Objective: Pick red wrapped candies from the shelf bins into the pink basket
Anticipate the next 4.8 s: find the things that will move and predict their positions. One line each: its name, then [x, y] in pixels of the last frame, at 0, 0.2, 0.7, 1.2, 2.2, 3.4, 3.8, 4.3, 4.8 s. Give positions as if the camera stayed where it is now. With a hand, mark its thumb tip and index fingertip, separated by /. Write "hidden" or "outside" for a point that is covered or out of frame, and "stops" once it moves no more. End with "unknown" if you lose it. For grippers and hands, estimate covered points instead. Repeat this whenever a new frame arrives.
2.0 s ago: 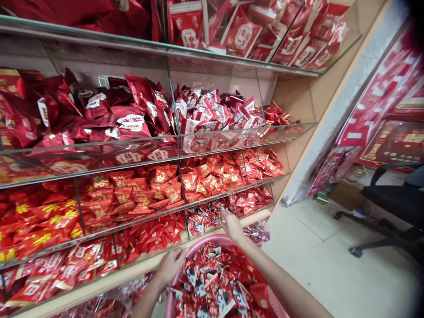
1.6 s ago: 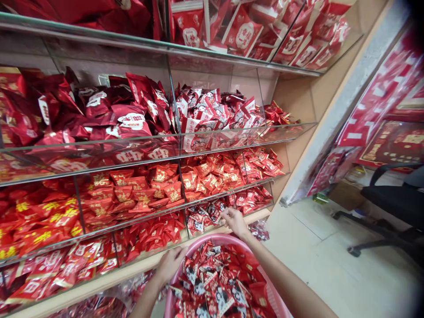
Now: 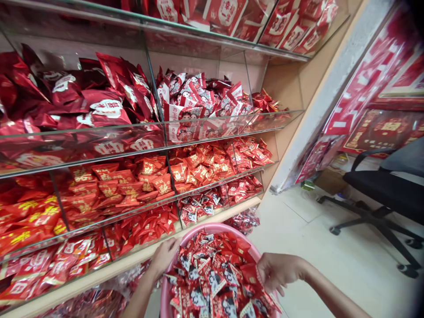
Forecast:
right hand: [267, 294]/[268, 291] [259, 286]/[255, 284] [222, 241]/[223, 243] [186, 213]/[198, 196] [189, 210]/[197, 197] outside/[233, 274] [224, 265]/[220, 236] [195, 211]/[195, 208] [196, 210]/[194, 215]

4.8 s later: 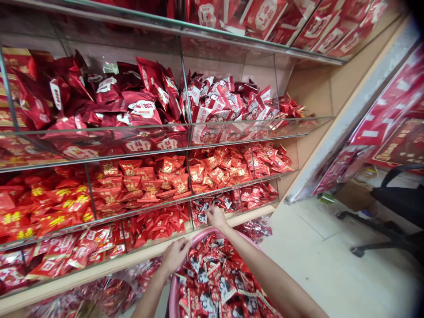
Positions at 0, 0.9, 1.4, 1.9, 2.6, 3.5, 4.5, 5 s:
red candy packet with cartoon print: [207, 215] [238, 312] hidden hidden hidden hidden hidden hidden
right hand: [208, 212]/[206, 217] [241, 295]/[251, 306] outside [236, 308]/outside [224, 203]/[224, 197] [222, 203]/[227, 198] [216, 283]/[210, 262] [210, 296]/[205, 265]

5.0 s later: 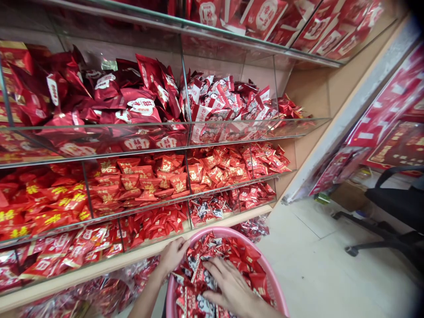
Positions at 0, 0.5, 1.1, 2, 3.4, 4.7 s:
red and white candy packet: hidden hidden [222, 208] [215, 231] hidden hidden
right hand: [207, 295]/[202, 264] [223, 211]/[223, 209] [223, 203]/[224, 208] [223, 229]/[226, 235] [219, 220]/[220, 225] [222, 207]/[222, 213]

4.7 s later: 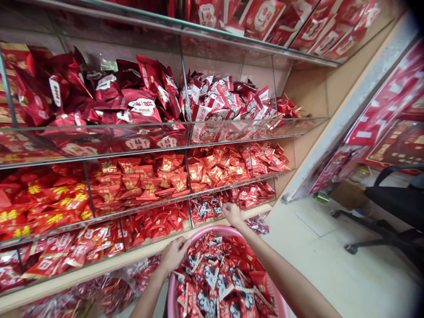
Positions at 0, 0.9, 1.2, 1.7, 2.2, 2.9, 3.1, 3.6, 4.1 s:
red candy packet with cartoon print: [221, 208] [230, 241] [222, 286] [215, 291] hidden hidden hidden hidden hidden
red candy packet with cartoon print: hidden hidden hidden hidden hidden [205, 210] [209, 207] [210, 228] [209, 295]
right hand: [222, 206]/[222, 213] [237, 239]/[244, 249] [229, 283]/[237, 291] [220, 282]/[227, 292] [217, 213]/[217, 217] [209, 209]/[210, 211] [209, 206]/[209, 210] [213, 226]/[218, 230] [205, 292]/[210, 292]

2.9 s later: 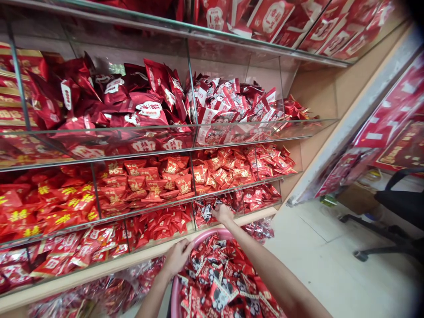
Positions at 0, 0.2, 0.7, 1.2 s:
red candy packet with cartoon print: [209, 212] [213, 209] [214, 231] [214, 300]
right hand: [212, 212]/[214, 214] [213, 209]/[213, 213] [218, 229]/[223, 234] [210, 297]/[215, 297]

